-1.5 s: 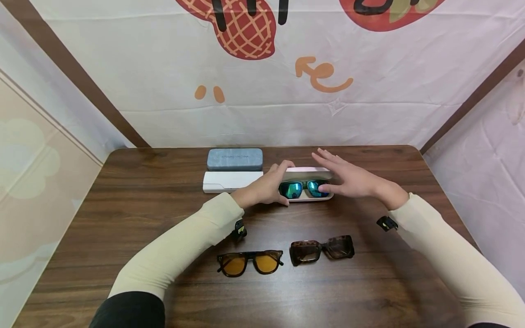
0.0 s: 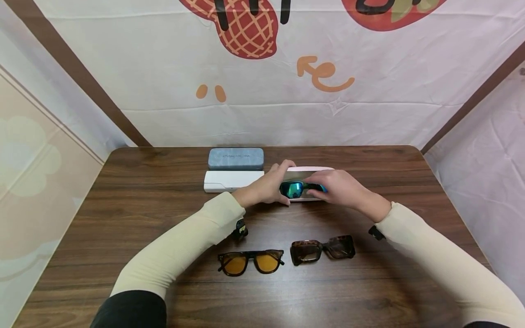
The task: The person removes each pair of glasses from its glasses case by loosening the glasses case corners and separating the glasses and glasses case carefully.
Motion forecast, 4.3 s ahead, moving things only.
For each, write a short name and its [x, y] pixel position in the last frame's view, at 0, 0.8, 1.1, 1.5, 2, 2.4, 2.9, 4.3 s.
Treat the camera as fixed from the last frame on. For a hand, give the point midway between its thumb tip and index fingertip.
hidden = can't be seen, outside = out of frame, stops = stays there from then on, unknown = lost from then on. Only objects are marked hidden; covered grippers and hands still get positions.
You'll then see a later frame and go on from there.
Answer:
blue-green mirrored sunglasses: [306, 189] [307, 188] [306, 189] [306, 190] [306, 189] [306, 190] [308, 190] [328, 192]
right hand: [295, 188] [294, 189] [295, 188] [296, 188] [298, 187] [297, 188] [297, 190] [319, 191]

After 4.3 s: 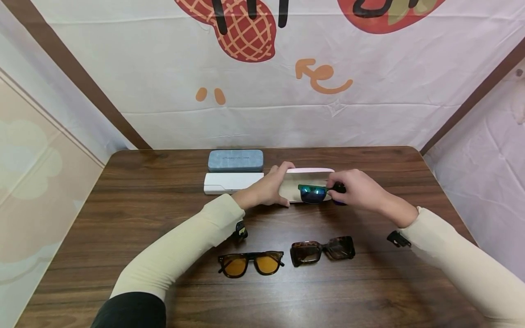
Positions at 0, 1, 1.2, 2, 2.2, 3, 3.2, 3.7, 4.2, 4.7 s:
blue-green mirrored sunglasses: [327, 193] [359, 214] [366, 220] [390, 237] [390, 241] [390, 245] stops
right hand: [318, 192] [349, 212] [357, 218] [382, 233] [382, 236] [383, 241] [382, 241] [381, 241] [379, 241] [372, 236]

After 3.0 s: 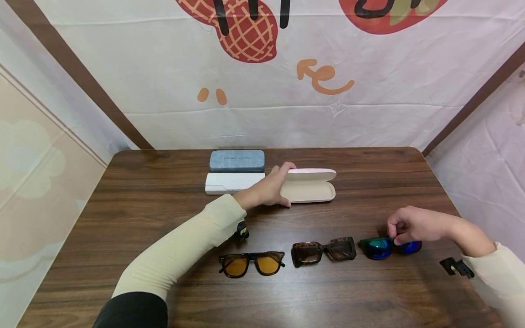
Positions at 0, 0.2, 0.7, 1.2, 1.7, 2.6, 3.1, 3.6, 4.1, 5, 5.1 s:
right hand: [384, 241] [383, 242] [382, 242] [380, 242] [374, 237] [356, 222] [344, 213] unknown

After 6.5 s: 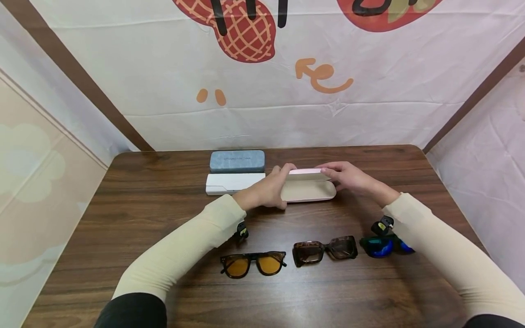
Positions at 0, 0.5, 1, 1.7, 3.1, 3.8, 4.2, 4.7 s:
right hand: [308, 169] [308, 171] [308, 173] [308, 176] [309, 190] stops

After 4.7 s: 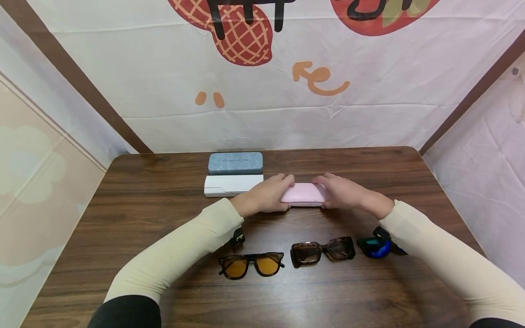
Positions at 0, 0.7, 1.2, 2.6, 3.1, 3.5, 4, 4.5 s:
pink glasses case: [304, 195] [302, 199] [296, 202] [275, 210] [265, 212] [255, 214] [240, 216] [232, 216]
left hand: [281, 196] [281, 200] [274, 204] [253, 210] [243, 212] [233, 214] [221, 216] [212, 217]
right hand: [306, 193] [306, 197] [301, 201] [279, 209] [269, 211] [260, 213] [248, 215] [239, 216]

